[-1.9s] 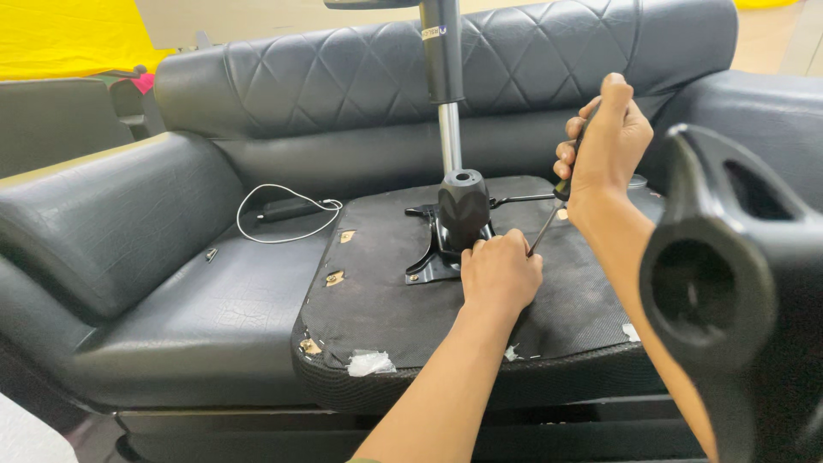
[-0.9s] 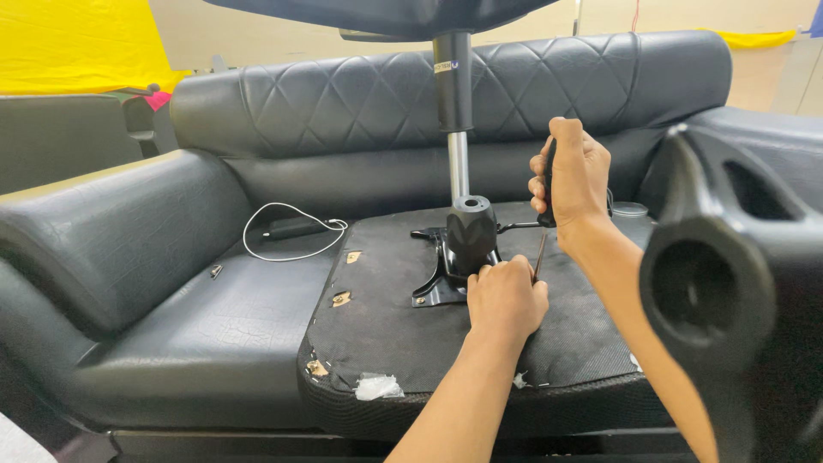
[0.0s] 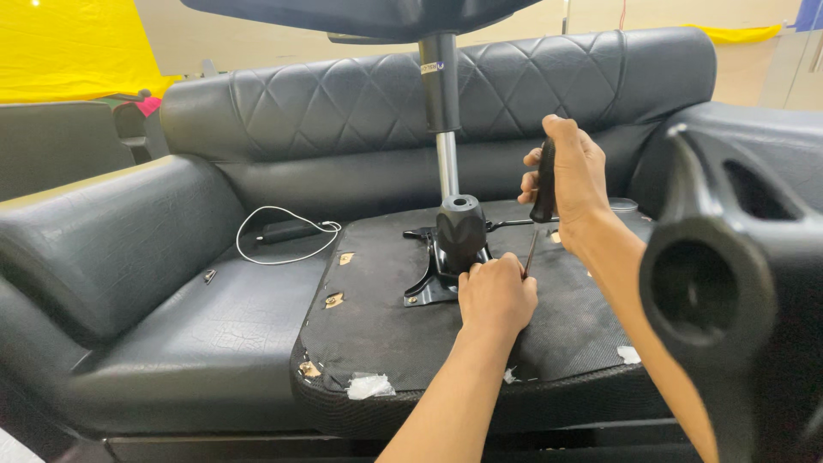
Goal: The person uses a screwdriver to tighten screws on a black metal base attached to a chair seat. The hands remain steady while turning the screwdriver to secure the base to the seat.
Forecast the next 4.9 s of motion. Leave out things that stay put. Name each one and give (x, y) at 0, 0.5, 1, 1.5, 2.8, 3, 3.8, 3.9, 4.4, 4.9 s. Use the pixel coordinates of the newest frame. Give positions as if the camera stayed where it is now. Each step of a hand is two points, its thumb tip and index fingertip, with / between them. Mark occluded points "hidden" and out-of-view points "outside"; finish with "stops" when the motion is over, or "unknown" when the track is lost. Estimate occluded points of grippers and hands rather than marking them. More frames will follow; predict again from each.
right hand: (555, 118)/(548, 145) (577, 112)/(561, 146) (593, 103)/(558, 149) (586, 109)/(553, 147) (568, 113)/(553, 159) (562, 114)/(550, 159) (575, 107)/(549, 157) (582, 111)/(551, 157) (602, 105)/(562, 149) (574, 108)/(554, 142)

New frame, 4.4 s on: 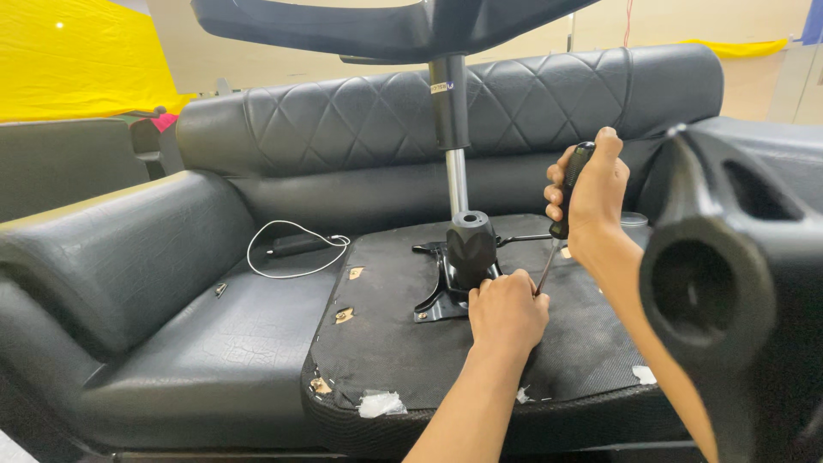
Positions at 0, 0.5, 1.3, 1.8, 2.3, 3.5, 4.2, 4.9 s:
right hand: (609, 121)/(569, 164) (581, 125)/(562, 157) (614, 124)/(570, 160) (610, 120)/(564, 170) (597, 125)/(565, 162) (586, 127)/(561, 165) (579, 122)/(565, 158) (595, 132)/(581, 154)

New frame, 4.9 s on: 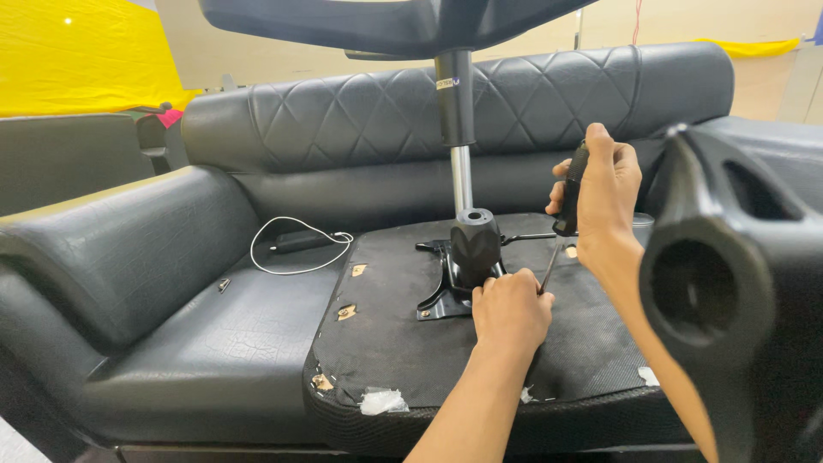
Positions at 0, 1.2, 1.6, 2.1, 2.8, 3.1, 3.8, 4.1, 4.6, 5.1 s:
right hand: (602, 129)/(587, 152) (574, 124)/(569, 158) (619, 118)/(576, 175) (605, 121)/(566, 164) (594, 120)/(566, 158) (576, 123)/(559, 159) (579, 121)/(568, 154) (590, 122)/(562, 163) (579, 118)/(560, 157) (576, 121)/(570, 145)

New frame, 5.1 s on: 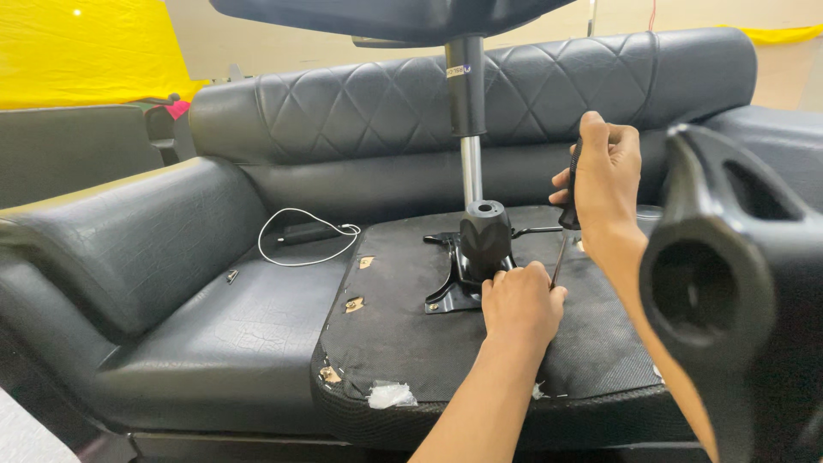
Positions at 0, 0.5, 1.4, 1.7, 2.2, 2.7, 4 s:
right hand: (593, 111)/(586, 137) (598, 114)/(580, 148) (590, 116)/(572, 160) (607, 113)/(579, 169) (588, 118)/(569, 156) (589, 113)/(579, 155) (583, 114)/(575, 166)

